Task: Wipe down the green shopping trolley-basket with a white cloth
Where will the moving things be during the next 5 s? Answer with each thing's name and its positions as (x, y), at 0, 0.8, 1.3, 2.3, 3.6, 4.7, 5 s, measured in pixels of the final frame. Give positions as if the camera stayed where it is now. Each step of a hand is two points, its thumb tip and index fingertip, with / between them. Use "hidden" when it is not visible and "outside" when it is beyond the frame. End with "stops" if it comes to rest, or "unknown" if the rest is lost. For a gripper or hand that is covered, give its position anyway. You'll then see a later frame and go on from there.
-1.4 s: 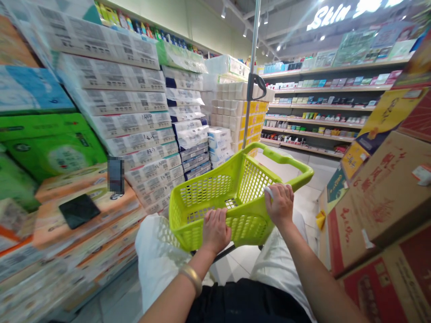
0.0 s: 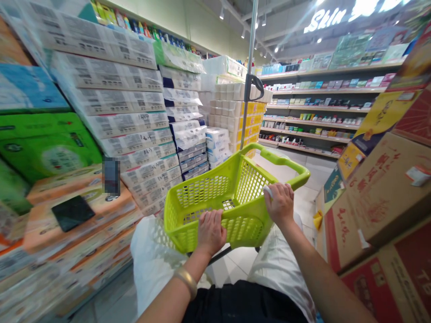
green shopping trolley-basket: (227, 198) (227, 197) (227, 198) (228, 197) (233, 190) (226, 187) (228, 182)
white cloth: (268, 190) (243, 203) (263, 193) (300, 184) (281, 194) (250, 187) (259, 175)
left hand: (220, 226)/(223, 212) (220, 227)/(223, 212) (220, 226)/(223, 212) (216, 221)/(218, 209) (266, 225)/(270, 207) (217, 193)/(219, 206) (235, 197)/(233, 197)
right hand: (266, 190)/(266, 189) (243, 202)/(243, 203) (260, 193)/(260, 192) (296, 181)/(294, 181) (285, 192)/(279, 195) (256, 191)/(248, 186) (259, 175)/(254, 172)

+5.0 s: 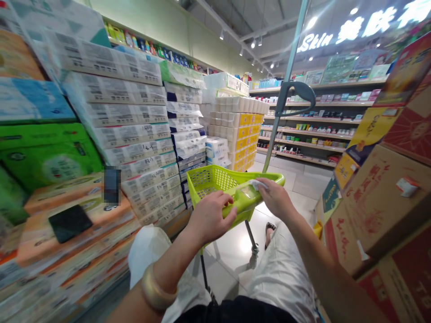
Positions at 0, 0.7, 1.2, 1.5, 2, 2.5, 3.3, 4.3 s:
white cloth: (257, 185) (233, 190) (229, 184) (237, 182) (238, 183) (241, 184) (241, 193) (228, 186)
left hand: (235, 207)/(233, 207) (226, 194)/(223, 199) (226, 195)/(223, 200) (226, 195)/(223, 199) (225, 196)/(223, 200) (223, 195)/(220, 200) (222, 194)/(220, 199) (220, 191)/(218, 196)
right hand: (258, 185)/(252, 182) (234, 191)/(230, 188) (230, 183)/(231, 188) (237, 179)/(240, 187) (240, 179)/(242, 187) (243, 182)/(239, 183) (247, 201)/(240, 192) (230, 187)/(226, 185)

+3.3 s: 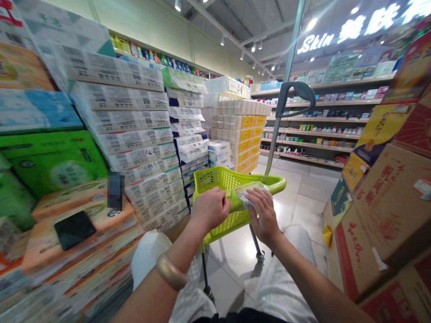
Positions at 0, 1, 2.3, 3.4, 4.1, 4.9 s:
white cloth: (245, 197) (231, 190) (244, 182) (248, 184) (229, 192) (237, 183)
right hand: (252, 206)/(244, 197) (233, 191)/(229, 189) (245, 182)/(243, 184) (251, 184)/(246, 181) (229, 191)/(225, 192) (237, 180)/(237, 187)

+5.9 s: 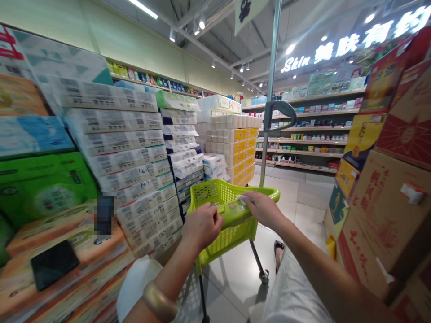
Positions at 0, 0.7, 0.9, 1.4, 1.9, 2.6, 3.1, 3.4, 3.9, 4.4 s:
white cloth: (242, 198) (232, 211) (240, 209) (258, 198) (233, 207) (235, 195) (234, 194) (220, 204) (229, 208) (263, 198)
right hand: (242, 198)/(238, 198) (236, 217)/(228, 210) (246, 212)/(238, 204) (261, 199)/(254, 195) (236, 208)/(230, 204) (235, 194)/(234, 199) (234, 193)/(237, 198) (222, 203)/(223, 207) (231, 207)/(226, 206) (265, 195)/(262, 201)

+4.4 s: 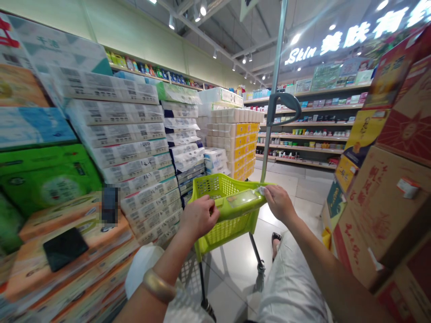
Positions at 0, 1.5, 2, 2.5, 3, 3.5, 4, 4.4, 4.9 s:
green shopping trolley-basket: (227, 208) (217, 208) (217, 209) (218, 211) (214, 211) (214, 210) (213, 212) (209, 215) (208, 216)
white cloth: (262, 191) (249, 212) (253, 206) (242, 200) (241, 186) (239, 166) (251, 113) (200, 91) (234, 57)
left hand: (215, 207)/(211, 215) (232, 218)/(239, 209) (242, 213)/(237, 224) (234, 220)/(231, 228) (232, 221)/(230, 230) (230, 221)/(228, 231) (223, 169)/(219, 143) (229, 138)/(228, 125) (224, 145)/(227, 125)
right hand: (265, 188)/(261, 194) (255, 212)/(247, 212) (256, 199)/(250, 199) (247, 197)/(243, 190) (245, 180)/(241, 173) (246, 159)/(238, 156) (254, 104)/(249, 95) (211, 114)/(184, 88) (240, 73)/(229, 51)

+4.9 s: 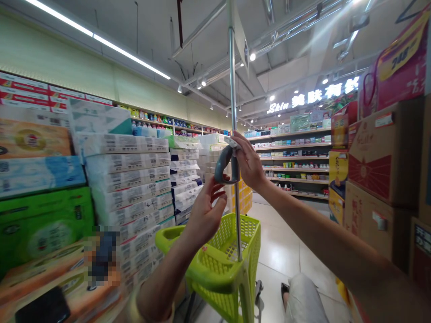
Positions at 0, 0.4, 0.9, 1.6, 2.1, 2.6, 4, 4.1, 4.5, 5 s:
green shopping trolley-basket: (220, 253) (220, 253) (220, 259) (220, 255) (220, 257) (225, 259) stops
white cloth: (232, 143) (240, 183) (233, 223) (233, 255) (239, 253) (237, 256) (226, 267) (227, 266) (227, 270) (231, 259)
left hand: (228, 195)/(229, 180) (228, 182)/(227, 180) (219, 179)/(219, 177) (227, 247)/(227, 230) (223, 261)/(229, 242) (213, 263)/(220, 248) (215, 268)/(209, 255) (214, 269)/(207, 254) (215, 271)/(207, 252) (208, 269)/(208, 255)
right hand: (235, 150)/(229, 140) (240, 170)/(234, 175) (237, 218)/(230, 218) (235, 269)/(230, 253) (241, 259)/(236, 254) (239, 261)/(233, 259) (216, 278)/(213, 279) (219, 277)/(215, 280) (227, 276)/(222, 265) (236, 262)/(228, 253)

